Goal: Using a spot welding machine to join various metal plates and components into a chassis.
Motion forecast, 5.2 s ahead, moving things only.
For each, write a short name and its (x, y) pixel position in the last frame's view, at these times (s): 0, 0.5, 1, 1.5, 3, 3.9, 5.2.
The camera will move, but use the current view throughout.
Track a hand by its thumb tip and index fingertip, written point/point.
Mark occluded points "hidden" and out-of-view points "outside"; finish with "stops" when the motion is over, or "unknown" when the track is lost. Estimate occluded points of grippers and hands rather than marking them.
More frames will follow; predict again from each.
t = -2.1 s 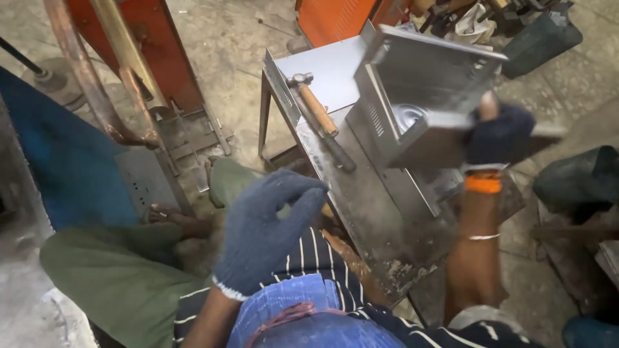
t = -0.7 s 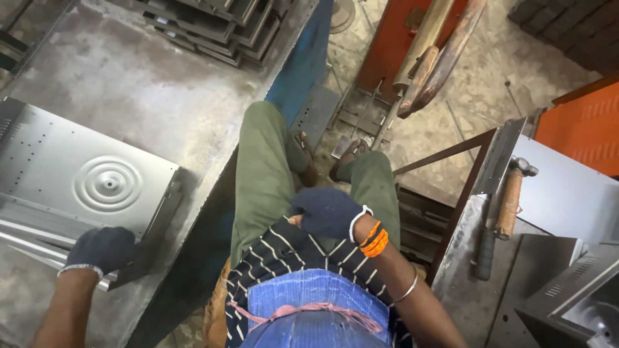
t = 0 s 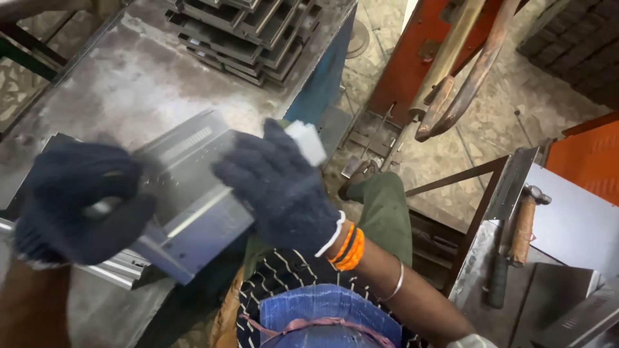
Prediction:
flanged metal panel with embossed rings: (193, 189) hidden outside (542, 128) (495, 114) (496, 116) (489, 114)
narrow metal side plate with holes: hidden hidden outside hidden outside (287, 143) (322, 131)
left hand: (146, 194)/(126, 209) (251, 97)/(193, 77) (502, 240)/(498, 224) (424, 205)/(427, 189) (243, 34)/(234, 16) (236, 162)/(225, 154) (315, 125)/(320, 128)
right hand: (237, 191)/(219, 164) (362, 179)/(418, 150) (511, 246)/(482, 216) (415, 216)/(426, 201) (404, 204)/(396, 202) (421, 200)/(411, 185) (421, 205)/(416, 194)

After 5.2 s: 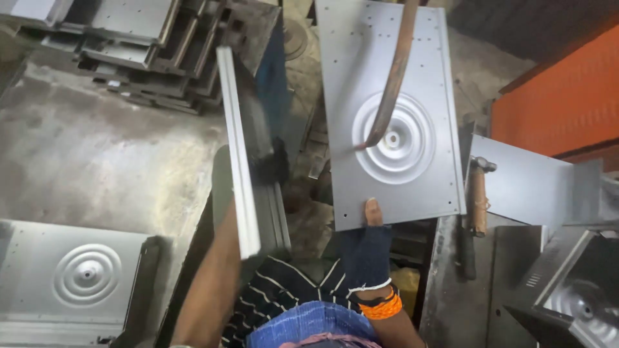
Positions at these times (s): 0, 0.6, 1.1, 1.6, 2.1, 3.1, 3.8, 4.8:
flanged metal panel with embossed rings: (389, 116) (381, 114) (380, 109) (387, 115) (384, 124) (431, 77) (431, 81) (367, 101)
narrow metal side plate with holes: (251, 155) (301, 122) (303, 114) (306, 111) (310, 116) (351, 71) (353, 77) (309, 144)
left hand: (256, 141)/(263, 143) (293, 103)/(315, 113) (293, 93)/(321, 97) (327, 162)/(319, 133) (334, 165)/(326, 129) (364, 95)/(360, 56) (363, 104)/(356, 69) (332, 161)/(308, 141)
right hand: (374, 202)/(368, 190) (365, 203)/(362, 196) (359, 217)/(362, 194) (357, 218)/(361, 196) (385, 225)/(376, 210) (485, 142)/(473, 134) (471, 144)/(466, 135) (424, 175)/(432, 155)

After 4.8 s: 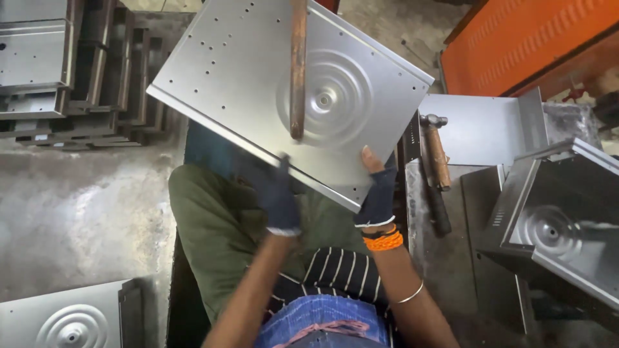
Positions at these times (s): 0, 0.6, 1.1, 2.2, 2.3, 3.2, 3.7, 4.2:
flanged metal panel with embossed rings: (295, 92) (365, 99) (389, 87) (407, 84) (407, 83) (350, 70) (307, 69) (259, 68)
narrow metal side plate with holes: (251, 150) (351, 178) (375, 164) (406, 160) (407, 159) (350, 147) (305, 146) (262, 147)
left hand: (282, 159)/(252, 147) (259, 115)/(252, 86) (277, 111)/(268, 81) (340, 165)/(284, 96) (340, 167)/(286, 98) (283, 156)/(241, 101) (242, 149)/(202, 97) (201, 152)/(156, 107)
right hand: (367, 150)/(371, 128) (457, 143)/(448, 136) (484, 124)/(472, 116) (503, 108)/(492, 100) (504, 111)/(492, 98) (447, 93)/(434, 91) (408, 85)/(395, 88) (363, 81)/(350, 71)

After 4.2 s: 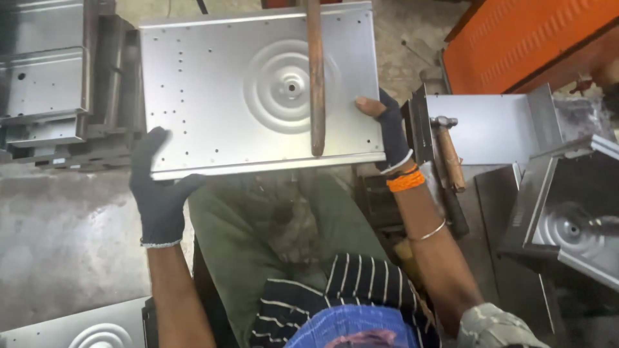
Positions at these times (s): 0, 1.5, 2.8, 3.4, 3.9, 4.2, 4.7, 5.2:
flanged metal panel with embossed rings: (263, 89) (277, 102) (351, 153) (361, 150) (362, 147) (363, 148) (354, 130) (355, 131)
narrow metal side plate with holes: (269, 166) (280, 178) (285, 160) (292, 156) (297, 154) (297, 155) (289, 136) (289, 136)
left hand: (208, 174)/(163, 131) (167, 173)/(163, 156) (280, 111)/(285, 119) (277, 99)/(290, 108) (280, 97)/(291, 112) (281, 98)/(293, 113) (271, 73)/(287, 96) (269, 76)/(284, 96)
right hand: (367, 97)/(353, 87) (381, 116)/(363, 104) (331, 118)/(354, 138) (335, 111)/(362, 129) (339, 108)/(364, 126) (338, 112)/(364, 129) (331, 93)/(355, 105) (327, 92)/(354, 107)

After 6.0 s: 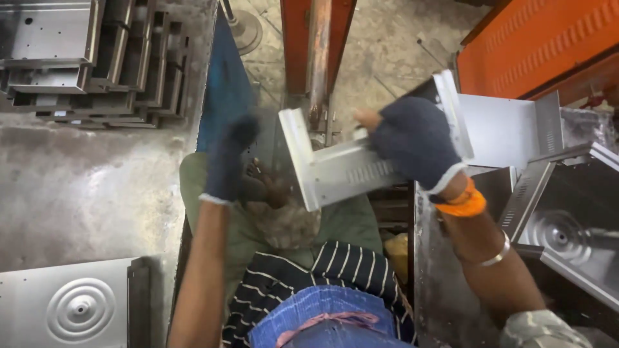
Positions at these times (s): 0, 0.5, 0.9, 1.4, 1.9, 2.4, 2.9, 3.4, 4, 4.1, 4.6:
flanged metal panel with embossed rings: (372, 159) (336, 203) (268, 217) (300, 171) (285, 91) (290, 74) (291, 75) (299, 68) (297, 73) (289, 84) (275, 89)
narrow metal side plate with holes: (300, 159) (333, 197) (342, 215) (360, 189) (346, 119) (346, 104) (346, 105) (348, 99) (353, 101) (351, 107) (344, 113)
left hand: (241, 134)/(251, 125) (225, 188)/(228, 179) (318, 160)/(299, 189) (322, 153)/(297, 160) (308, 81)/(290, 98) (314, 81)/(293, 96) (315, 82)/(294, 96) (314, 79)/(293, 96) (317, 78)/(295, 94) (318, 76)/(298, 90) (319, 78)/(303, 88)
right hand: (366, 127)/(363, 132) (424, 173)/(422, 157) (393, 161)/(382, 142) (353, 131)/(352, 146) (350, 82)/(347, 105) (351, 79)/(351, 105) (352, 79)/(350, 102) (352, 78)/(351, 103) (354, 78)/(350, 97) (356, 72)/(353, 94) (361, 72)/(354, 94)

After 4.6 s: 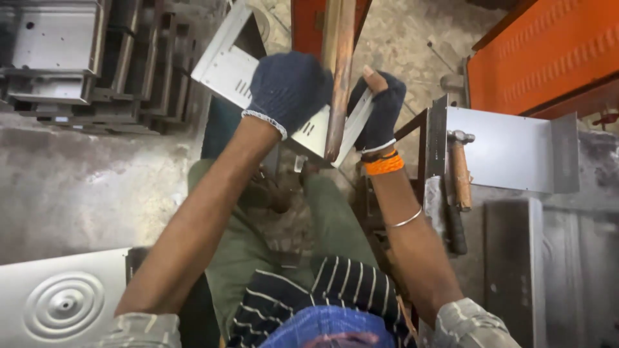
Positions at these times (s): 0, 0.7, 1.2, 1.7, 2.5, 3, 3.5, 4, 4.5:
flanged metal panel with embossed rings: (276, 102) (277, 147) hidden (496, 315) (597, 284) (503, 326) stops
narrow metal side plate with holes: (353, 129) (354, 165) (395, 249) outside (514, 268) (470, 340) stops
flanged metal panel with embossed rings: (63, 300) (63, 300) (63, 300) (63, 300) (63, 300) (63, 300) (26, 319) (23, 326) (76, 342)
left hand: (327, 78)/(310, 87) (332, 95)/(308, 101) (330, 149)/(310, 178) (530, 305)/(508, 306) (453, 262)/(452, 256) (262, 199)/(259, 196) (121, 335)/(118, 341) (97, 280)/(85, 305) (83, 272)/(70, 293)
right hand: (371, 74)/(362, 97) (368, 93)/(364, 111) (418, 134)/(370, 157) outside/(592, 285) (510, 209)/(525, 223) (269, 227)/(267, 212) (200, 269)/(206, 258) (171, 281)/(158, 254) (180, 278)/(154, 269)

